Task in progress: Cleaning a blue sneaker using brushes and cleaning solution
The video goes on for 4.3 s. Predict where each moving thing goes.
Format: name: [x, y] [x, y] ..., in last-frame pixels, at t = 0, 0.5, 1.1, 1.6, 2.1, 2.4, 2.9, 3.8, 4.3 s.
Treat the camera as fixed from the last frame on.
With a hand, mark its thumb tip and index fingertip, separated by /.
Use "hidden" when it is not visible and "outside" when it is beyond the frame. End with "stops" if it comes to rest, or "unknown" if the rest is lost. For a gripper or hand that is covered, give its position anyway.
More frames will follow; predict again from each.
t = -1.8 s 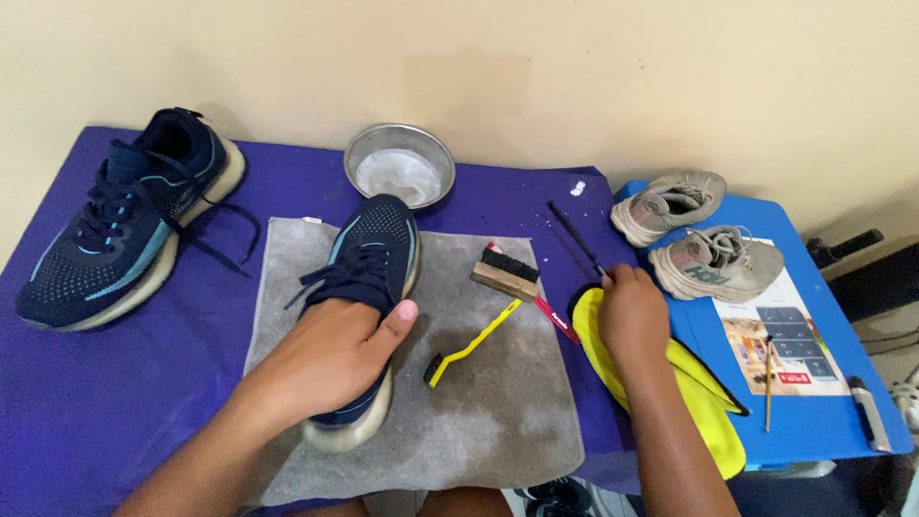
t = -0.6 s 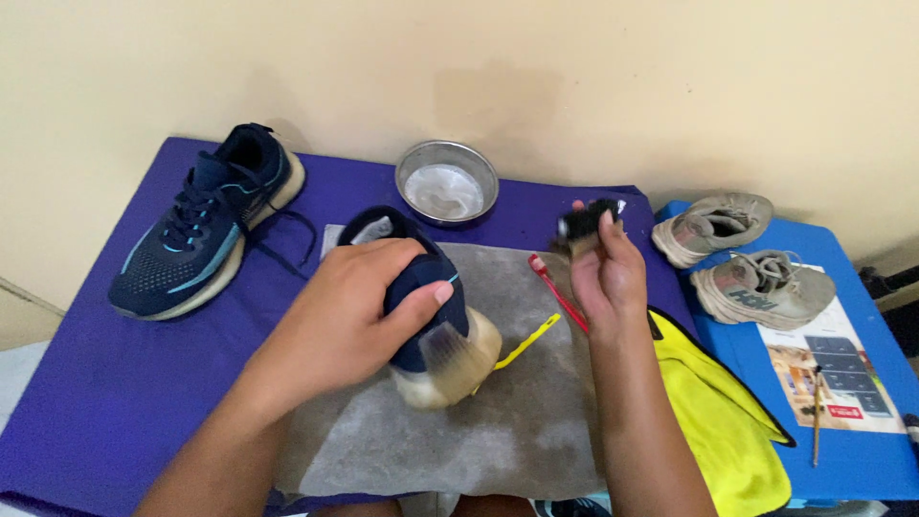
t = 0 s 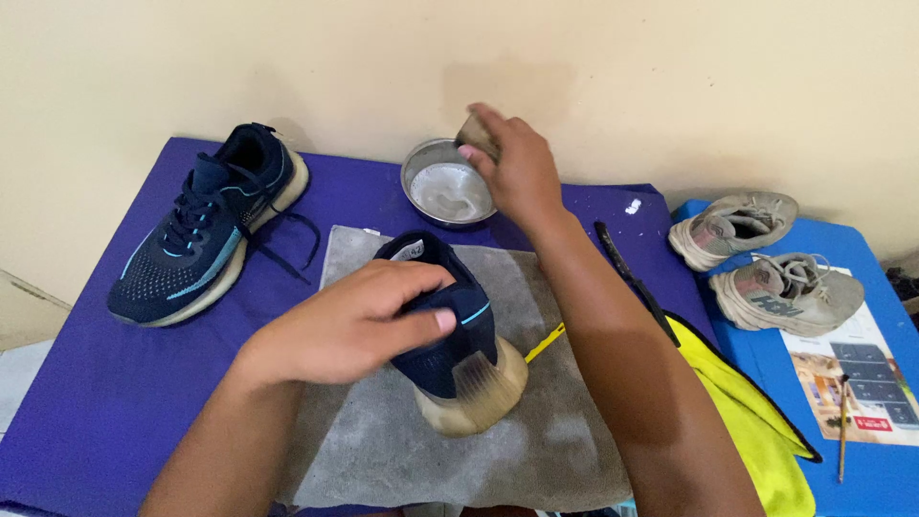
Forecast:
navy blue sneaker: [445, 330] [408, 302] [436, 275] [403, 284] stops
wooden block brush with black bristles: [478, 136] [441, 177] [490, 147] [558, 265] [495, 361] [505, 346] [493, 359] [507, 329] [499, 361]
left hand: [456, 321]/[464, 320] [425, 257]/[388, 265] [450, 193]/[429, 208] [484, 301]/[469, 307] [469, 340]/[466, 329] [470, 337]/[453, 339] [471, 326]/[452, 339] [464, 334]/[457, 346] [472, 335]/[452, 337]
right hand: [463, 151]/[470, 107] [458, 199]/[443, 170] [508, 163]/[521, 124] [632, 271]/[569, 247] [458, 403]/[524, 319] [466, 382]/[539, 299] [455, 404]/[528, 320] [495, 356]/[519, 289] [490, 397]/[502, 331]

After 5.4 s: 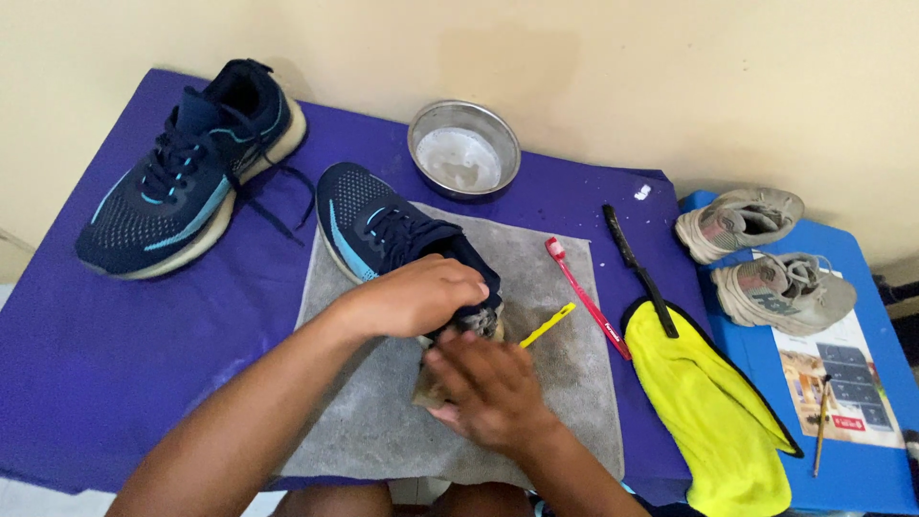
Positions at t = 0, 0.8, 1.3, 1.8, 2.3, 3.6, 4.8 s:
navy blue sneaker: [402, 247] [395, 253] [398, 255] [394, 255] [397, 254] [394, 257] [430, 378]
wooden block brush with black bristles: [442, 373] [475, 347] [487, 352] [492, 354] [481, 354] [506, 311] [620, 327]
left hand: [461, 321]/[478, 306] [463, 306]/[483, 292] [463, 302]/[481, 289] [467, 304]/[481, 298] [475, 301]/[470, 305] [470, 300]/[470, 305] [490, 310]/[456, 283]
right hand: [432, 410]/[431, 358] [445, 369]/[480, 311] [467, 390]/[511, 315] [455, 373]/[522, 326] [444, 378]/[495, 331] [473, 340]/[539, 272] [646, 377]/[644, 301]

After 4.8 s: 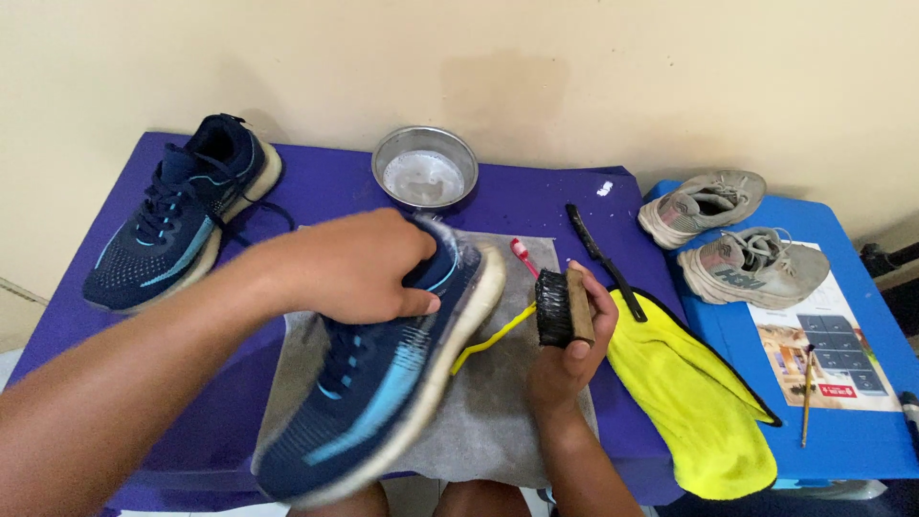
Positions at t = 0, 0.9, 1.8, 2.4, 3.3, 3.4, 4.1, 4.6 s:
wooden block brush with black bristles: [564, 307] [428, 256] [449, 222] [455, 249] [439, 244] [420, 334] [401, 276] [373, 326]
left hand: [434, 300]/[406, 281] [405, 321]/[432, 282] [420, 318]/[413, 309] [409, 312]/[401, 301] [402, 281]/[426, 282] [404, 280]/[429, 286] [383, 242]/[395, 293] [381, 239]/[424, 294]
right hand: [585, 349]/[590, 283] [417, 294]/[442, 210] [444, 260]/[468, 194] [446, 281]/[466, 217] [450, 271]/[461, 223] [440, 294]/[451, 236] [403, 312]/[425, 229] [384, 388]/[385, 274]

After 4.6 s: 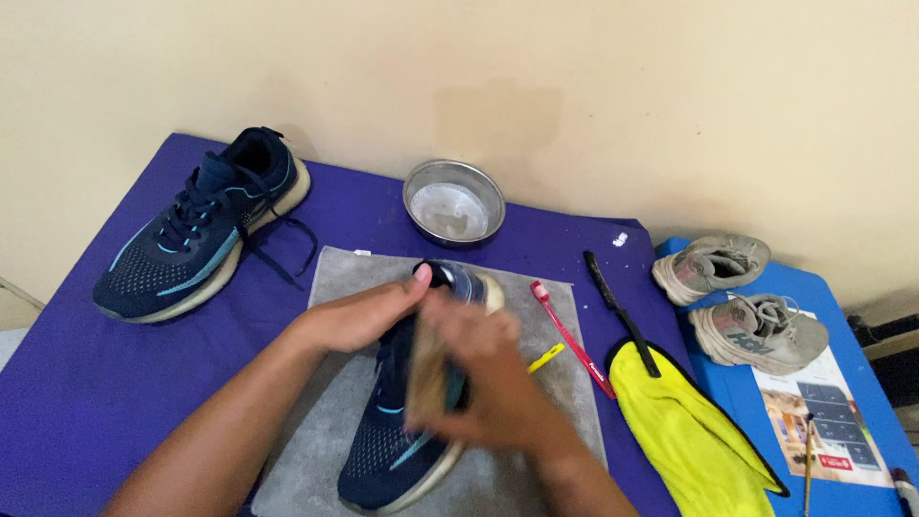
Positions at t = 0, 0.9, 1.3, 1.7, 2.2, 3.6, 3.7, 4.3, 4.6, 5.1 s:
navy blue sneaker: [398, 395] [420, 389] [410, 385] [413, 375] [417, 360] [398, 313] [398, 320] [401, 325] [377, 310] [344, 288]
wooden block brush with black bristles: [428, 371] [494, 310] [448, 410] [573, 279] [542, 316] stops
yellow and grey microfiber cloth: [692, 431] [692, 431] [692, 431] [692, 431] [692, 431] outside outside outside [460, 393] [434, 375]
left hand: [423, 275]/[454, 333] [428, 280]/[450, 320] [428, 286]/[424, 328] [434, 280]/[416, 322] [498, 335]/[430, 344] [420, 442]/[425, 380] [419, 434]/[421, 374] outside/[446, 509] [390, 298]/[377, 251] [456, 400]/[409, 335]
right hand: [411, 430]/[425, 312] [466, 339]/[506, 264] [428, 435]/[444, 337] [600, 270]/[573, 270] [651, 345]/[652, 330] outside outside outside [517, 309]/[546, 282] [441, 349]/[463, 279]

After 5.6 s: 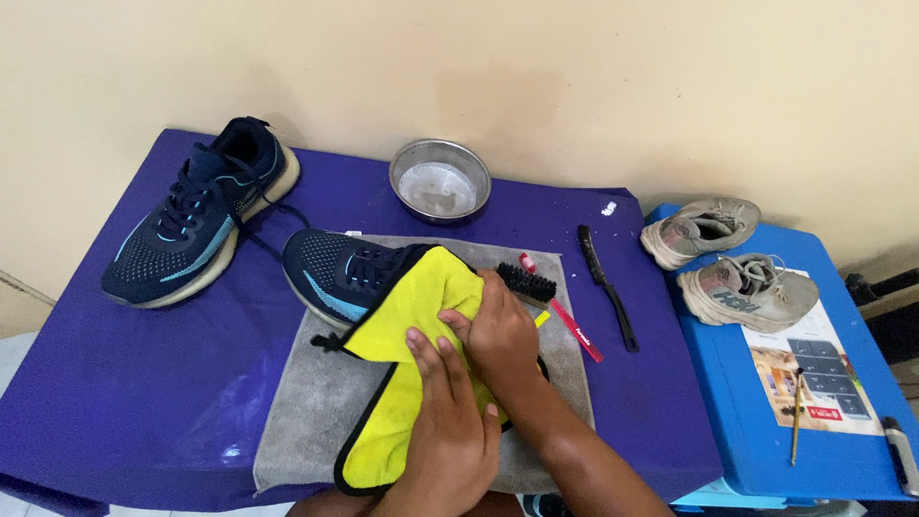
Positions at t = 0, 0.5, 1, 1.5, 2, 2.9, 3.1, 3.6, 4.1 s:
navy blue sneaker: [352, 280] [381, 289] [384, 289] [375, 284] [360, 288] [360, 291] [386, 294] [383, 291] [397, 317]
yellow and grey microfiber cloth: [416, 352] [436, 378] [505, 360] [454, 356] [420, 332] [419, 337] [519, 291] [725, 335] [642, 417]
left hand: [493, 407]/[463, 358] [490, 437]/[485, 366] [473, 426]/[463, 347] [413, 330]/[399, 309] [342, 223]/[351, 229] [327, 214]/[327, 245] [332, 217]/[340, 238] [432, 323]/[430, 319] [463, 263]/[401, 246]
right hand: [440, 317]/[481, 276] [466, 342]/[492, 297] [566, 312]/[591, 268] [446, 335]/[486, 282] [397, 302]/[431, 292] [423, 324]/[430, 325] [571, 287]/[560, 284] [747, 280]/[736, 246] [614, 369]/[616, 367]

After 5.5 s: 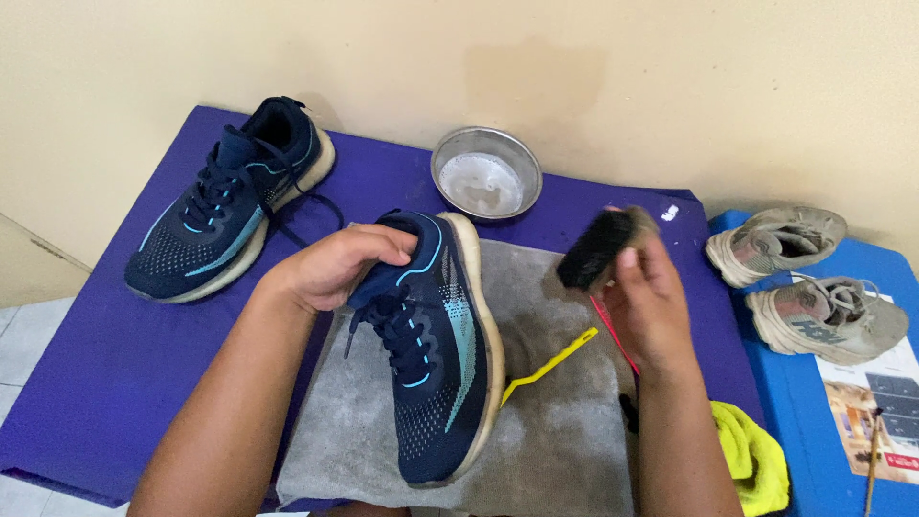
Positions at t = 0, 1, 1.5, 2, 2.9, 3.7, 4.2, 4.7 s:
navy blue sneaker: [434, 345] [424, 347] [424, 348] [421, 352] [424, 350] [406, 373] [407, 374] [400, 374]
wooden block brush with black bristles: [606, 247] [497, 160] [526, 247] [473, 305] [462, 286] [463, 386] [502, 256] [464, 363]
left hand: [403, 271]/[428, 268] [423, 306]/[412, 294] [418, 274]/[427, 273] [428, 283]/[446, 277] [431, 269]/[428, 280] [428, 302]/[443, 310] [437, 301]/[419, 307] [431, 295]/[406, 301]
right hand: [619, 246]/[608, 239] [502, 160]/[513, 144] [527, 262]/[525, 221] [455, 371]/[443, 297] [440, 331]/[463, 231] [450, 465]/[443, 312] [473, 287]/[507, 210] [443, 437]/[429, 315]

